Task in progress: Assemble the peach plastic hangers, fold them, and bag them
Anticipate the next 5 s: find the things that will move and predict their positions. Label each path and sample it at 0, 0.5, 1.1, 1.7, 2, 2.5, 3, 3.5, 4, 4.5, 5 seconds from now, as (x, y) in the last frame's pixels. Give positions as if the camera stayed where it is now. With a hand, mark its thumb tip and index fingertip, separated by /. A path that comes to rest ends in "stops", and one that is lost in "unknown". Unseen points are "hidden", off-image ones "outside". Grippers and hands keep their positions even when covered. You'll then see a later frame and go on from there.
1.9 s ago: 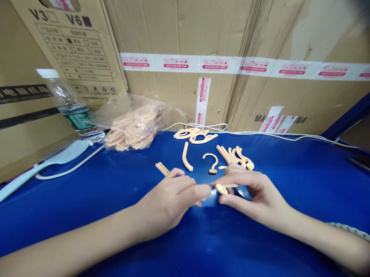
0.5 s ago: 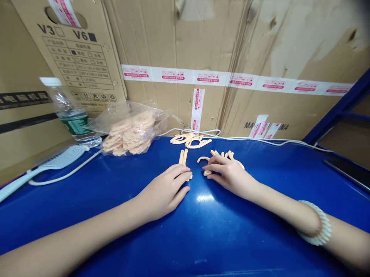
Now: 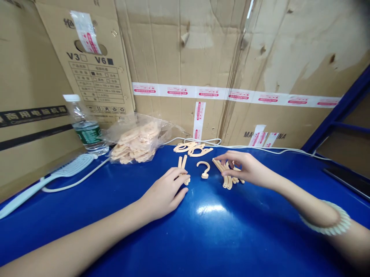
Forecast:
pair of peach curved hanger arms: (224, 172) (225, 167) stops
bunch of small peach hanger clips: (236, 174) (236, 174) (236, 167) (238, 166) (238, 166) (236, 164) (237, 164) (236, 163) stops
left hand: (186, 187)/(192, 180) (188, 181)/(193, 179) (187, 177)/(193, 176) (187, 177)/(193, 174) (187, 178)/(192, 176) (186, 177)/(193, 175) (187, 177)/(193, 175) (186, 176)/(193, 175) (187, 177)/(193, 175) (187, 179)/(194, 177) (187, 181)/(198, 176)
right hand: (219, 175)/(214, 162) (224, 182)/(221, 180) (237, 178)/(232, 175) (249, 177)/(234, 171) (244, 177)/(231, 171) (241, 176)/(232, 172) (241, 175)/(232, 171) (240, 175)/(232, 172) (240, 175)/(232, 172) (239, 163)/(234, 162) (205, 152)/(197, 146)

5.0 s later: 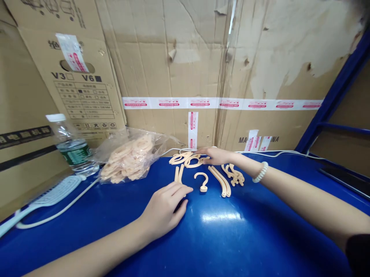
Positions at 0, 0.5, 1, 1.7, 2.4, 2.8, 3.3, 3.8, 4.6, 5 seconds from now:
peach folding hanger body: (195, 161) (194, 160) (198, 158) (203, 156) (201, 198) (196, 196) (189, 185) (194, 197) (184, 229) (186, 238)
small peach hanger clip: hidden hidden hidden hidden hidden hidden hidden (228, 172) (231, 213) (238, 236)
left hand: (185, 198)/(196, 192) (184, 198)/(194, 194) (185, 200)/(195, 196) (181, 193)/(190, 177) (192, 202)/(192, 201) (189, 196)/(188, 205) (184, 190)/(183, 201) (191, 203)/(193, 209) (198, 206)/(203, 209) (198, 213)/(191, 222)
right hand: (202, 163)/(193, 156) (199, 169)/(196, 158) (198, 156)/(198, 154) (204, 156)/(206, 152) (213, 204)/(204, 194) (211, 196)/(211, 200) (217, 174)/(218, 177) (212, 187)/(213, 184) (209, 207)/(202, 209) (213, 217)/(206, 221)

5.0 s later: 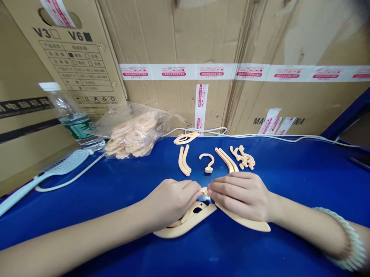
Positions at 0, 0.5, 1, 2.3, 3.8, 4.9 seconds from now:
peach folding hanger body: (186, 217) (187, 237) (172, 188) (185, 193) (187, 174) (188, 175)
peach hanger hook: hidden hidden (176, 184) (191, 189) (199, 167) (198, 168)
small peach hanger clip: (246, 221) (266, 253) (256, 124) hidden hidden hidden
small peach hanger clip: hidden hidden hidden hidden (241, 171) (256, 164)
left hand: (201, 192)/(193, 200) (203, 199)/(198, 214) (190, 162)/(198, 166) (189, 156)/(197, 161) (201, 176)/(192, 178) (193, 162)/(190, 177)
right hand: (218, 199)/(210, 201) (222, 217)/(224, 217) (255, 139)/(247, 130) (208, 223)/(196, 221) (214, 185)/(217, 189) (219, 188)/(222, 197)

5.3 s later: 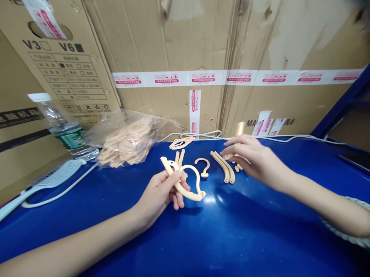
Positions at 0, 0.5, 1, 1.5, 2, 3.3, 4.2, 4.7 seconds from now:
peach folding hanger body: (183, 181) (184, 181) (184, 182) (191, 193) (188, 201) (194, 196) (194, 203) (170, 207)
peach hanger hook: (194, 173) (195, 173) (195, 174) (201, 186) (201, 207) hidden hidden (177, 218)
peach curved hanger arm: hidden hidden hidden hidden hidden (232, 211) (217, 203) (233, 158)
left hand: (186, 170)/(185, 183) (187, 171)/(187, 183) (188, 171)/(188, 185) (196, 181)/(193, 187) (196, 186)/(199, 192) (193, 197)/(196, 196) (194, 203)/(187, 211) (192, 180)/(188, 192)
right hand: (231, 157)/(224, 160) (225, 179)/(220, 187) (226, 178)/(224, 178) (212, 209)/(205, 209) (215, 210)/(194, 182) (206, 196)/(208, 207) (208, 206)/(226, 224) (233, 155)/(233, 162)

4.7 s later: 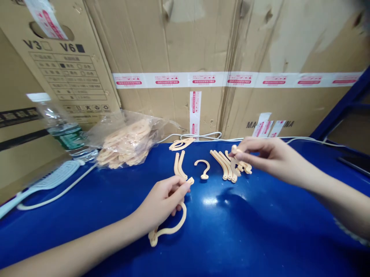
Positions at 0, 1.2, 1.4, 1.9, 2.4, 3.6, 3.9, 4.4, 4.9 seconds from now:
peach folding hanger body: (169, 209) (186, 197) (186, 196) (188, 199) (184, 206) (171, 172) (174, 175) (174, 171) (176, 168)
peach hanger hook: (176, 222) (198, 184) (212, 177) (224, 188) (223, 192) (221, 187) (213, 172) (206, 167) (205, 168)
left hand: (192, 183)/(189, 194) (187, 174)/(178, 178) (186, 175)/(175, 166) (204, 217)/(205, 217) (204, 217)/(202, 222) (169, 179)/(180, 182) (164, 181)/(181, 179) (186, 185)/(191, 175) (185, 185)/(192, 181)
right hand: (234, 157)/(234, 165) (213, 210)/(200, 204) (211, 213)/(206, 204) (209, 222)/(210, 215) (211, 228)/(214, 221) (212, 197)/(215, 193) (214, 185)/(209, 182) (207, 177)/(203, 175) (225, 173)/(217, 159)

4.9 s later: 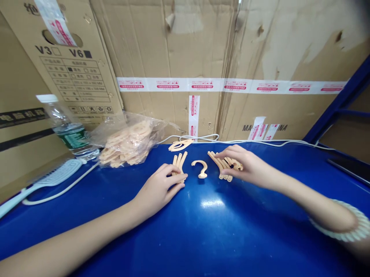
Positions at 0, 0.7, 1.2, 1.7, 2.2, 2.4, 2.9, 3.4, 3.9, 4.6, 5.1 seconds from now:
pair of peach curved hanger arms: (220, 165) (220, 165) (221, 164) (219, 157) stops
bunch of small peach hanger clips: (235, 162) (239, 158) stops
left hand: (183, 182)/(190, 179) (183, 182)/(190, 178) (183, 182)/(190, 178) (181, 177)/(187, 175) (181, 181)/(188, 171) (181, 181)/(188, 178) (179, 181)/(189, 178) (181, 179)/(186, 170) (181, 176)/(187, 173) (174, 171)/(182, 165) (173, 171)/(182, 166)
right hand: (220, 171)/(213, 159) (242, 169)/(236, 166) (225, 180)/(216, 167) (221, 172)/(216, 167) (211, 192)/(198, 181) (211, 191)/(201, 184) (210, 192)/(199, 179) (209, 203)/(193, 193) (209, 204)/(194, 198) (208, 208)/(195, 205) (208, 208)/(195, 206)

